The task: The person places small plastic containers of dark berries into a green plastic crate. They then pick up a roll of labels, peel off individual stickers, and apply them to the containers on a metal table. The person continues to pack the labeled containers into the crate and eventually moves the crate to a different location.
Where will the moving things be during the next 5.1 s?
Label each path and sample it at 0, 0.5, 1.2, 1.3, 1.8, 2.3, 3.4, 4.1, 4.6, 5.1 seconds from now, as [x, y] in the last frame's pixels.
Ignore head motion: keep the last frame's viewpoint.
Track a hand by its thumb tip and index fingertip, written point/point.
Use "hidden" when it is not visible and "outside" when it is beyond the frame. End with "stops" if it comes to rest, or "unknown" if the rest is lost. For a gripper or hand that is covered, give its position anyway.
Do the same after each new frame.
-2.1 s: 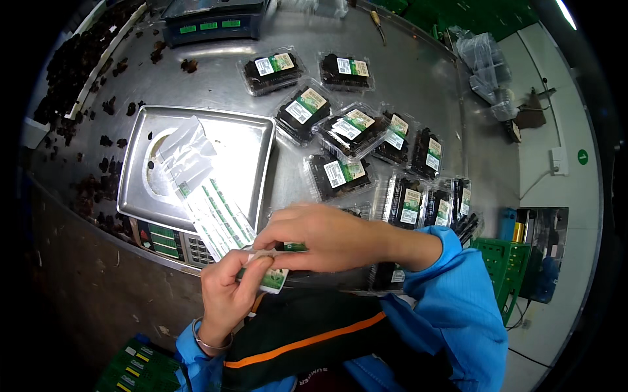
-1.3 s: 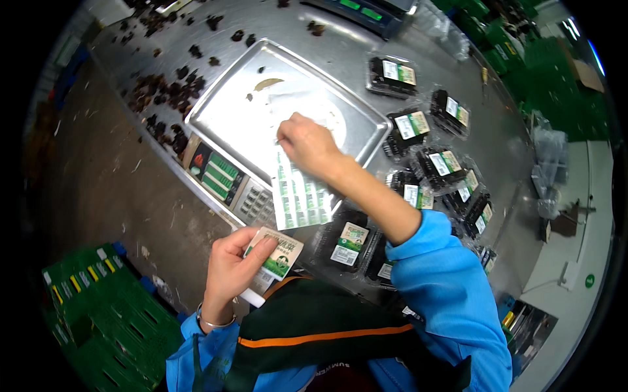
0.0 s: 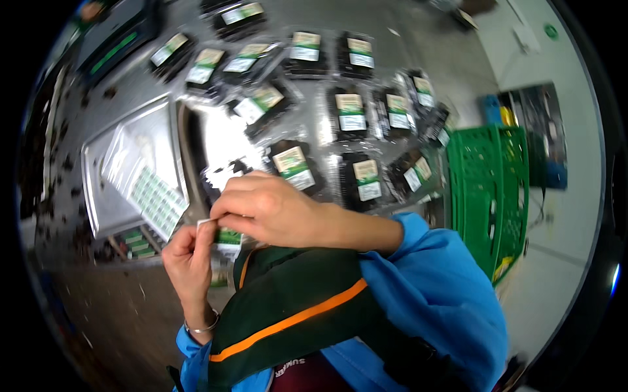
roll of product labels: [224, 238] [257, 229] [240, 218] [220, 224] [234, 272] [181, 235] [149, 215] [148, 251] stops
sheet of small green stickers: [147, 188] [147, 188] [147, 188] [147, 188] [147, 188] [181, 218] [147, 200] [147, 204] [148, 206] [146, 199]
green and white product label: hidden outside [224, 11] [219, 8] stops
left hand: [211, 227]/[215, 229] [255, 215]/[210, 176] [227, 220]/[221, 213] [211, 214]/[200, 206] [215, 260]/[211, 252] [164, 216]/[157, 214] [138, 200]/[137, 192] [132, 246]/[128, 241] [133, 249]/[129, 245] [136, 244]/[131, 241]
right hand: [231, 221]/[227, 212] outside [223, 22]/[224, 5] [204, 58]/[202, 55] [191, 221]/[176, 210] [188, 196]/[170, 177] [156, 158]/[144, 156] [238, 3]/[241, 3] [223, 9]/outside [210, 13]/[217, 14]

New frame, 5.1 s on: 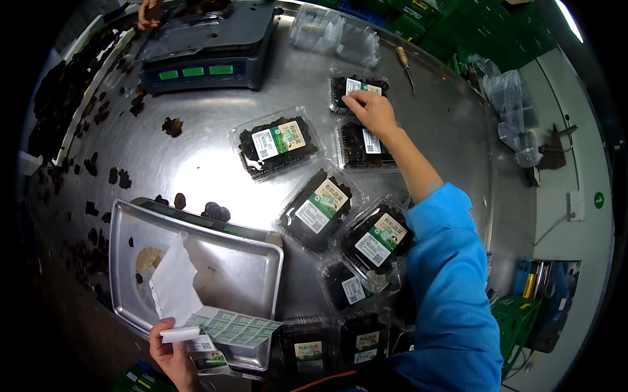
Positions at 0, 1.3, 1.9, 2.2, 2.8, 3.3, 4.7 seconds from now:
roll of product labels: [194, 344] [241, 307] [246, 321] [248, 321] [237, 334] [240, 325] [185, 349]
sheet of small green stickers: [218, 321] [266, 335] [261, 334] [268, 319] [253, 353] [255, 362] [215, 354]
green and white product label: hidden [366, 55] [451, 125] [476, 76] [208, 123] [175, 165] [175, 165]
left hand: [177, 334]/[167, 321] [237, 317]/[242, 309] [244, 325]/[241, 313] [243, 323]/[245, 315] [234, 338]/[239, 334] [236, 341]/[240, 334] [178, 344]/[175, 330]
right hand: [352, 96]/[356, 100] [395, 52]/[395, 43] [467, 126]/[460, 115] [488, 92]/[482, 95] [192, 111]/[185, 104] [225, 318]/[199, 279] [205, 128]/[208, 123]

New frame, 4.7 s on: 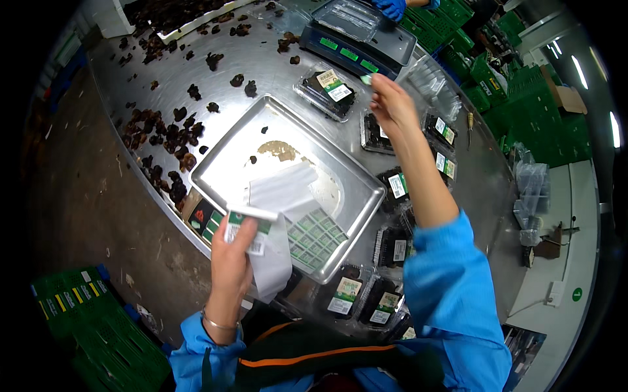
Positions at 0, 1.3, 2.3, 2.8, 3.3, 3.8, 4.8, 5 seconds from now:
roll of product labels: [250, 227] [306, 262] [371, 280] hidden hidden hidden hidden hidden
sheet of small green stickers: [306, 227] [326, 294] [357, 282] [330, 245] [318, 200] stops
green and white product label: hidden hidden hidden hidden [386, 235] [442, 127] [363, 84] [365, 88]
left hand: [248, 218]/[250, 205] [316, 259]/[314, 248] [361, 279]/[360, 256] [323, 214]/[324, 210] [374, 261]/[377, 198] [334, 194]/[335, 177] [278, 225]/[280, 205] [296, 206]/[295, 168]
right hand: [366, 80]/[364, 79] [342, 263]/[341, 246] [392, 287]/[426, 263] [428, 259]/[470, 234] [401, 238]/[397, 233] [463, 136]/[454, 132] [379, 73]/[381, 79] [375, 91]/[386, 91]

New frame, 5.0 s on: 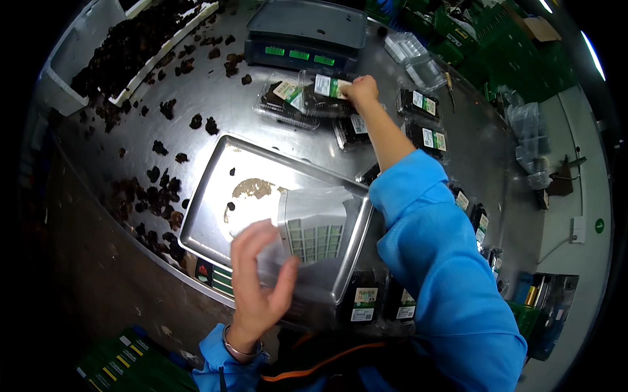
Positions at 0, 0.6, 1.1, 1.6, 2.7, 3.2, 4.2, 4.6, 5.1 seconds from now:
sheet of small green stickers: [314, 230] [374, 255] [399, 200] stops
green and white product label: [333, 87] [372, 97] [326, 287] [385, 279] [430, 270] [513, 320] hidden hidden hidden
clear container of dark berries: [329, 94] [383, 97] [387, 289] [421, 291] [466, 287] [520, 331] hidden hidden hidden
clear container of dark berries: hidden hidden [432, 304] [435, 298] [482, 304] [515, 347] hidden hidden hidden
clear container of dark berries: hidden hidden [460, 306] [460, 306] [483, 315] [502, 354] hidden hidden hidden
clear container of dark berries: [459, 261] [459, 261] [459, 261] [459, 261] [459, 261] [459, 261] [459, 261] [422, 246] [422, 254]
clear container of dark berries: [492, 283] [492, 283] [492, 283] [492, 283] [492, 283] [491, 279] [488, 271] [455, 288] [443, 291]
left hand: [288, 261]/[273, 230] [374, 253]/[364, 203] [381, 277]/[365, 232] [420, 270]/[407, 256] [467, 267]/[465, 265] [528, 320]/[520, 324] [518, 345]/[515, 345] [426, 241]/[401, 223] [425, 254]/[409, 245]
right hand: [344, 86]/[356, 83] [413, 104]/[419, 99] [513, 292]/[507, 288] [422, 303]/[431, 301] [489, 316]/[487, 304] [507, 353]/[503, 346] [509, 278]/[516, 254] [479, 279]/[487, 263] [472, 299]/[478, 293]

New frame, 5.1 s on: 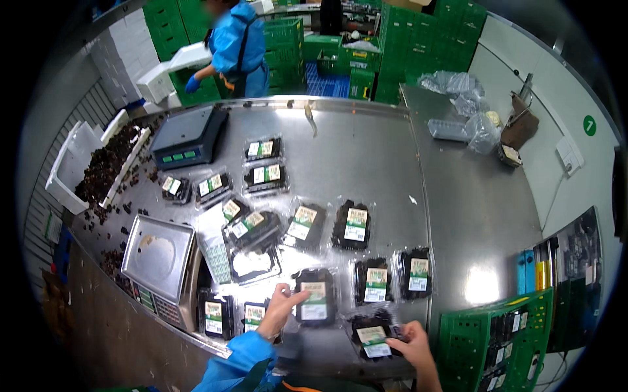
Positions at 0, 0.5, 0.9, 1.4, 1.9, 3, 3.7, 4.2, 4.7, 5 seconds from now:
clear container of dark berries: [314, 298] [369, 301] [312, 308] [543, 318] [510, 311] [495, 339] hidden hidden hidden hidden
clear container of dark berries: [373, 281] [352, 303] [336, 318] [533, 349] [496, 355] hidden hidden hidden hidden hidden
clear container of dark berries: [415, 273] [386, 302] [362, 323] [536, 358] [488, 387] [502, 377] hidden hidden hidden hidden
clear container of dark berries: [374, 336] [423, 295] [379, 331] [528, 366] outside outside hidden hidden hidden hidden
clear container of dark berries: [252, 228] [252, 228] [252, 228] [252, 228] [252, 228] [252, 228] [252, 228] [274, 223] [272, 176] [289, 189]
clear container of dark berries: [352, 225] [352, 225] [352, 225] [352, 225] [352, 225] [352, 225] [352, 225] [362, 242] [342, 224] [324, 225]
left hand: [307, 296]/[297, 290] [358, 297]/[355, 291] [306, 297]/[313, 293] [548, 297]/[546, 302] [524, 281]/[516, 272] [481, 380]/[498, 376] [254, 294]/[241, 279] [275, 235]/[258, 208] [265, 171]/[263, 164] [286, 195]/[279, 189]
right hand: [392, 341]/[406, 332] [421, 294]/[434, 273] [397, 333]/[402, 320] [532, 371]/[525, 360] outside outside [410, 270]/[416, 254] [390, 246]/[392, 252] [376, 237]/[373, 232] [334, 240]/[337, 239]

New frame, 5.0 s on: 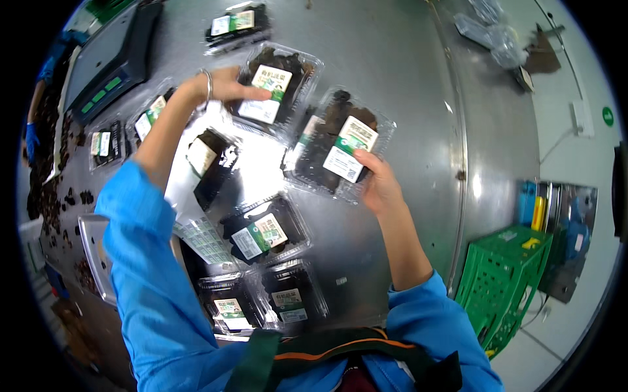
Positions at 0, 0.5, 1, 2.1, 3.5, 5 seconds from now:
green and white product label: [100, 143] [100, 143] [100, 143] [100, 143] [100, 143] [139, 126]
clear container of dark berries: [272, 90] [353, 168] [431, 166] [529, 231] hidden hidden
clear container of dark berries: [345, 145] [408, 203] [488, 272] [479, 310] hidden hidden
clear container of dark berries: [309, 145] [409, 198] [479, 240] [495, 274] hidden hidden
clear container of dark berries: [229, 306] [229, 306] hidden hidden [311, 318] hidden
clear container of dark berries: [289, 296] [289, 296] hidden hidden [362, 307] hidden
clear container of dark berries: [263, 233] [263, 233] [263, 233] [263, 233] [263, 233] [444, 189]
clear container of dark berries: [106, 144] [106, 144] [106, 144] [106, 144] [106, 144] [144, 131]
left hand: [269, 101]/[249, 89] [347, 160]/[323, 131] [420, 165]/[419, 169] [544, 231]/[537, 216] [287, 316]/[254, 289] [131, 141]/[134, 148]
right hand: [357, 161]/[353, 151] [420, 209]/[416, 196] [502, 278]/[494, 260] [487, 292]/[505, 280] [382, 262]/[395, 237] [473, 195]/[474, 177]

